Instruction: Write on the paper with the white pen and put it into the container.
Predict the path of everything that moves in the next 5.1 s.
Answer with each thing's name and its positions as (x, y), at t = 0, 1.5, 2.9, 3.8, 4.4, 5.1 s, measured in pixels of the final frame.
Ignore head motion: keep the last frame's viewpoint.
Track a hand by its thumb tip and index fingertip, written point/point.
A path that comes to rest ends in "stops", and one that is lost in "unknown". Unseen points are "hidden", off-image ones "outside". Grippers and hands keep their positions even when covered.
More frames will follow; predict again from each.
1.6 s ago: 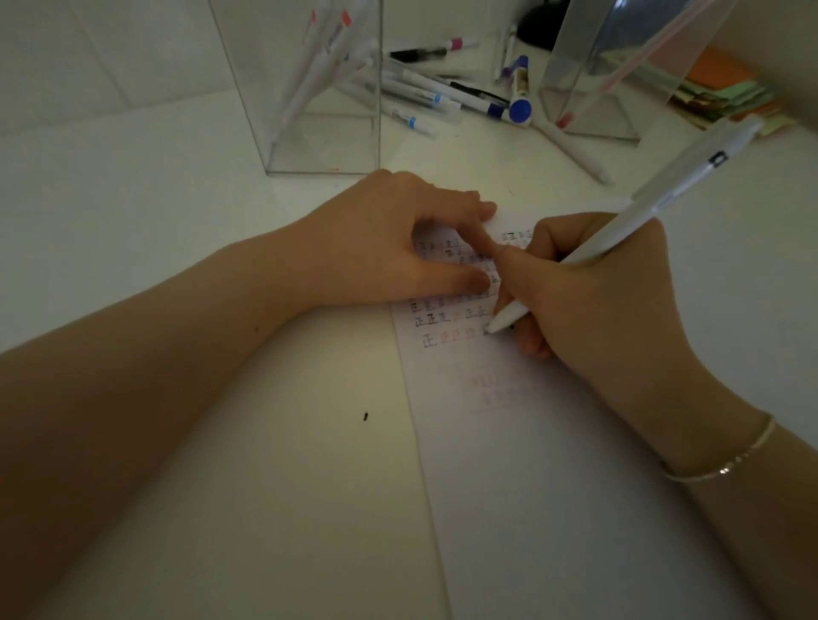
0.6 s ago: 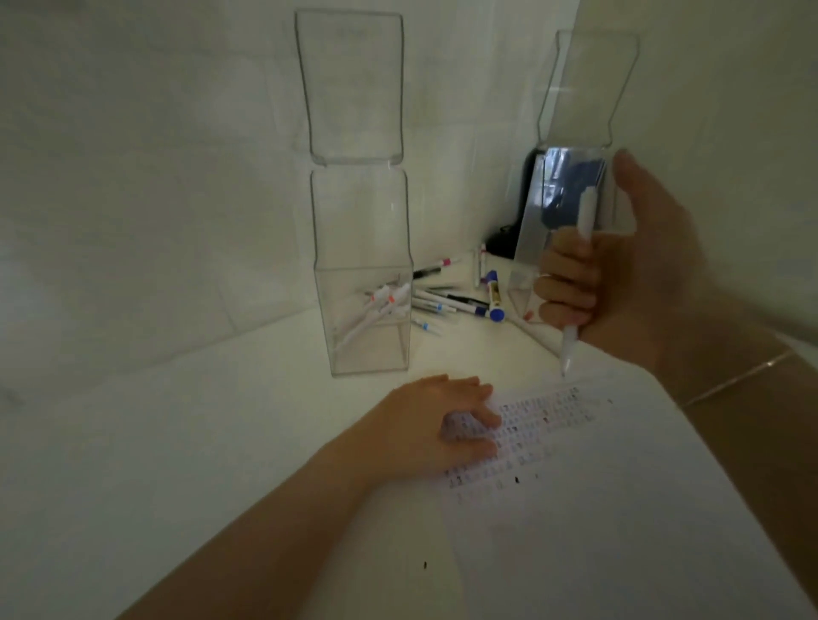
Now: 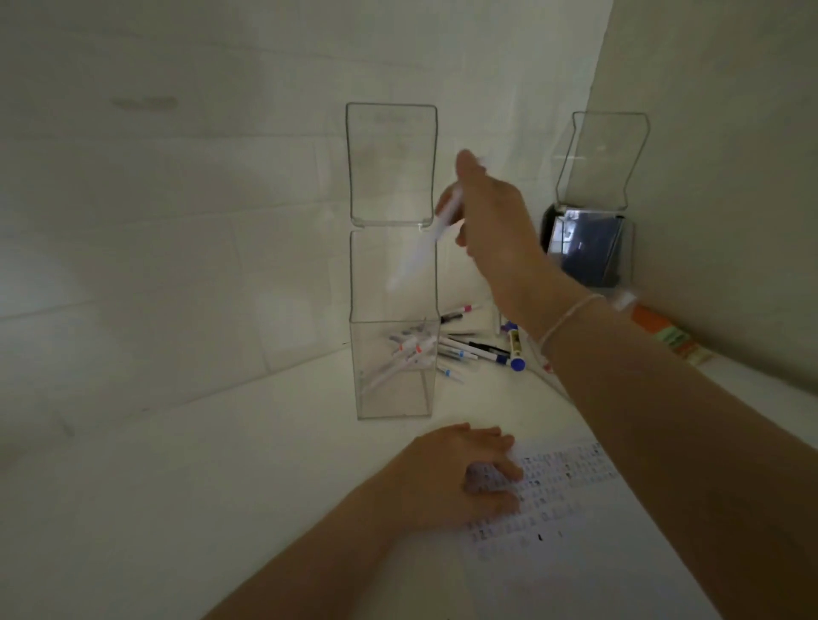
white pen with black label: (437, 228) (376, 363) stops
white pen with light blue label: (447, 350) (551, 282) (628, 467) (607, 449) (606, 442) (587, 370)
right hand: (457, 159)/(444, 208) (592, 252)/(589, 258) (542, 440)/(551, 465) (526, 477)/(547, 504) (528, 473)/(553, 499) (550, 396)/(530, 359)

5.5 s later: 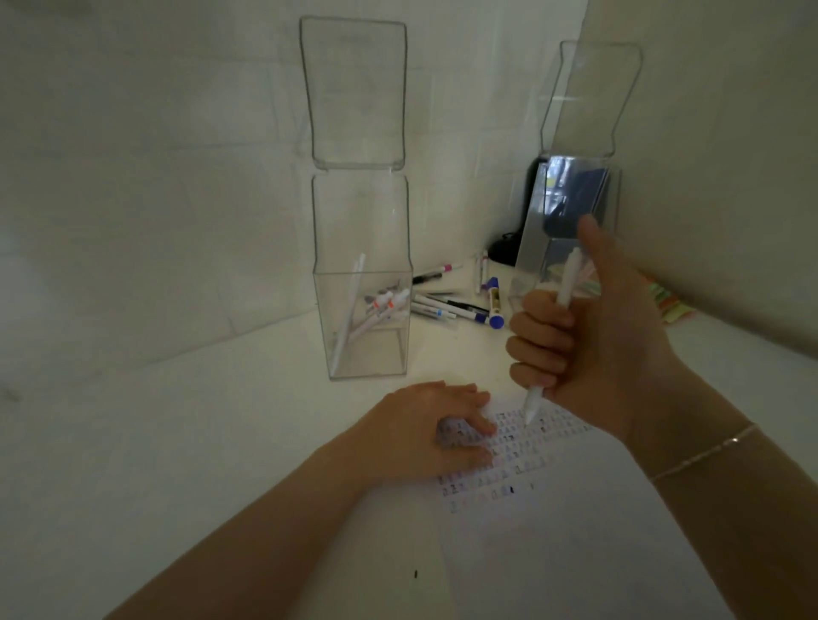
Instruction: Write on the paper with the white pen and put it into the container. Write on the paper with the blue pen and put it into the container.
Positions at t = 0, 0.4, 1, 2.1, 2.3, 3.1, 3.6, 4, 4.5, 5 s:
white pen with light blue label: (552, 335) (516, 201) (353, 310) stops
clear ballpoint pen with blue end: hidden hidden hidden (548, 291) (541, 328) (619, 304) (574, 404) (568, 405) (566, 405) (609, 410)
left hand: (496, 460)/(500, 426) (498, 460)/(502, 425) (497, 456)/(503, 422) (491, 442)/(497, 407) (496, 413)/(484, 372) (463, 375)/(472, 394) (496, 434)/(474, 409) (493, 433)/(473, 409) (494, 435)/(474, 409) (473, 395)/(496, 397)
right hand: (580, 221)/(577, 320) (534, 90)/(512, 179) (367, 141)/(367, 146) (495, 330)/(517, 323) (471, 356)/(491, 360) (534, 318)/(532, 328) (508, 414)/(522, 442) (505, 417)/(521, 446) (500, 421)/(514, 448) (565, 365)/(559, 376)

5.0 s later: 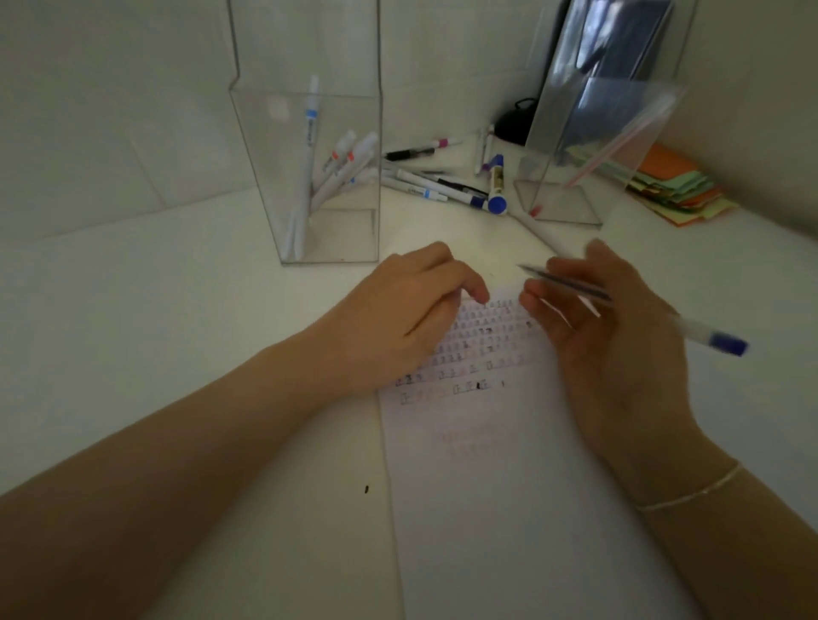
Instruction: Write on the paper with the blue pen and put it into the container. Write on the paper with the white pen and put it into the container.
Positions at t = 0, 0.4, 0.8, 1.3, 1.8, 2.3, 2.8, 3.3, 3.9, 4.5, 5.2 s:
clear ballpoint pen with blue end: (633, 308) (605, 312) (569, 310) (516, 300) (478, 290) outside (586, 106) (601, 142) stops
white pen with red label: (542, 234) (542, 234) (542, 234) (542, 234) (542, 234) (542, 234) (542, 234) (524, 220) (494, 198) (482, 218) (645, 146)
left hand: (458, 283)/(487, 290) (479, 304)/(495, 266) (485, 300)/(506, 284) (448, 260)/(472, 273) (455, 219)/(476, 204) (497, 316)/(503, 261) (498, 321)/(499, 263) (496, 296)/(500, 247) (457, 236)/(462, 245) (458, 248)/(444, 285) (470, 292)/(456, 296)
right hand: (585, 247)/(575, 260) (562, 263)/(567, 292) (540, 272)/(534, 288) (558, 249)/(536, 294) (441, 300)/(439, 289) outside outside (563, 178)/(563, 167) (417, 202)/(439, 217) (435, 202)/(440, 179) outside/(719, 40)

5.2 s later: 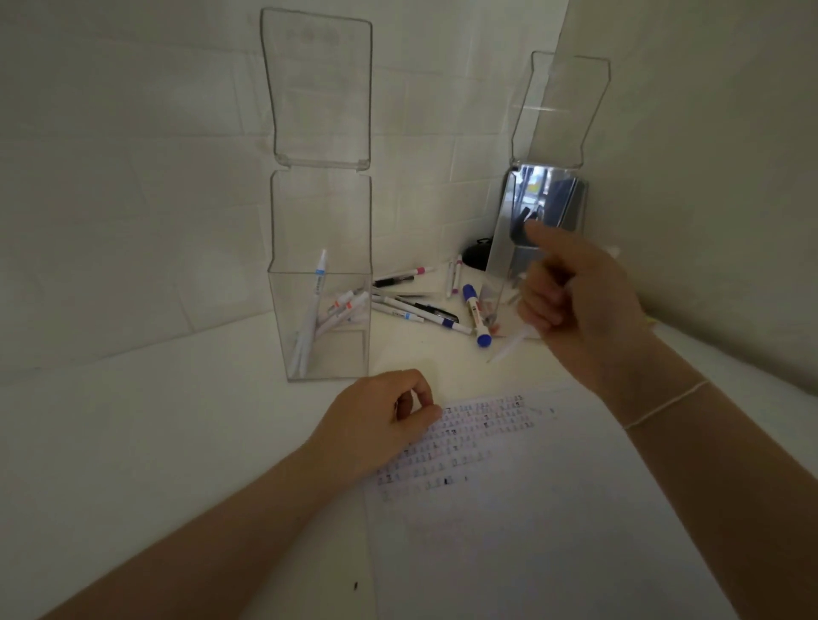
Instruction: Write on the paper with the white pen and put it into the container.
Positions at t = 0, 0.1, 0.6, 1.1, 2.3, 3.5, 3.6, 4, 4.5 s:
white pen with red label: (552, 307) (531, 334) (549, 408) (538, 409) (557, 404) (357, 148) (330, 174) (310, 313) (303, 325)
left hand: (440, 407)/(429, 410) (442, 410)/(429, 411) (445, 423)/(430, 415) (445, 422)/(432, 415) (446, 421)/(433, 417) (435, 384)/(442, 391) (432, 385)/(442, 392) (429, 384)/(439, 392) (423, 388)/(434, 394)
right hand: (530, 216)/(568, 269) (554, 227)/(550, 285) (484, 380)/(483, 404) (471, 417)/(483, 444) (484, 405)/(501, 428) (371, 6)/(352, 74) (318, 61)/(327, 121) (283, 248)/(305, 261) (408, 324)/(404, 313)

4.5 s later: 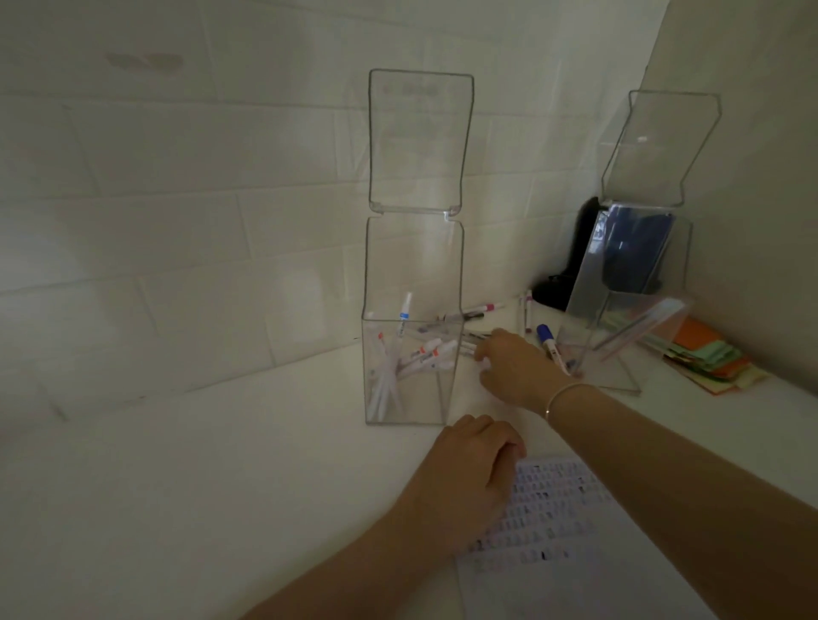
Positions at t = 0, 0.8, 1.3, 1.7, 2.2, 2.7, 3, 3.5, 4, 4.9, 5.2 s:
white pen with light blue label: hidden (487, 355) (543, 221) (647, 277) (649, 443) (682, 465) (675, 472) (651, 459) (650, 460) (618, 428) (634, 391)
left hand: (513, 445)/(522, 450) (513, 445)/(522, 452) (508, 444)/(521, 452) (510, 441)/(521, 451) (510, 445)/(523, 458) (517, 471)/(524, 461) (520, 476)/(529, 471) (519, 474)/(527, 470) (519, 474)/(526, 471) (521, 483)/(525, 480) (521, 480)/(526, 478)
right hand: (484, 366)/(477, 353) (482, 359)/(483, 346) (547, 208)/(547, 218) (700, 235)/(707, 238) (673, 358)/(690, 404) (581, 442)/(605, 435) (567, 448)/(581, 489) (564, 472)/(585, 502) (561, 474)/(581, 506) (607, 413)/(583, 410) (674, 287)/(669, 365)

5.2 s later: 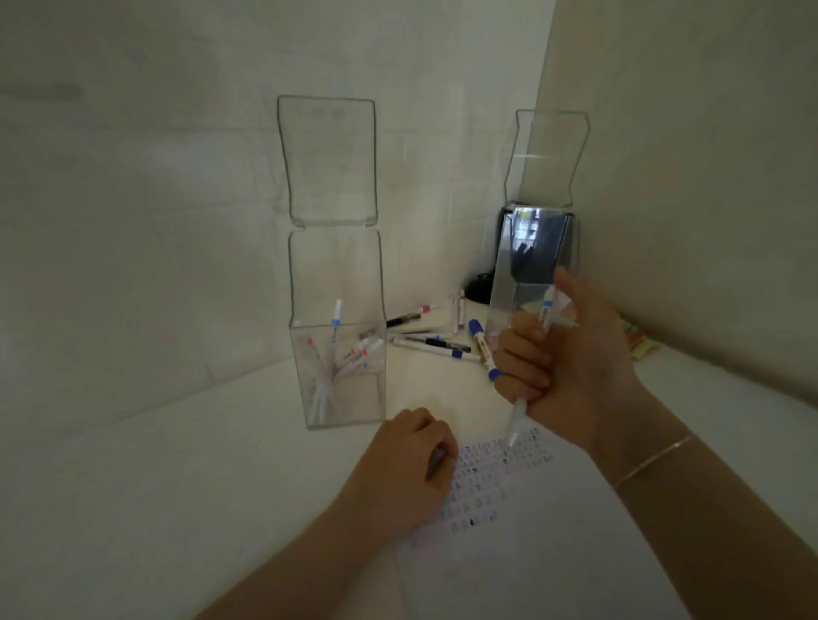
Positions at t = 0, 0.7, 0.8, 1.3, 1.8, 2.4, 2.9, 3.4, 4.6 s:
white pen with light blue label: (532, 366) (335, 237) (333, 295) (328, 371) (328, 371) hidden hidden hidden hidden
white pen with dark blue grip: (436, 349) (436, 349) (436, 349) (436, 349) (436, 348) (484, 348) (493, 395) (506, 404) (560, 443)
white pen cap: hidden hidden hidden hidden hidden (431, 375) (444, 435) (459, 440) (450, 453)
left hand: (451, 458)/(456, 456) (443, 441)/(453, 442) (439, 434)/(449, 435) (434, 426)/(446, 426) (432, 427)/(445, 427) (441, 399)/(443, 397) (460, 422)/(442, 447) (473, 439)/(457, 469) (469, 456)/(466, 435)
right hand: (549, 274)/(547, 338) (322, 201)/(333, 207) (311, 260)/(322, 250) (422, 290)/(421, 284) (435, 344)/(431, 336) (460, 333)/(472, 339) (439, 386)/(457, 404) (464, 390)/(467, 415) (515, 448)/(529, 471)

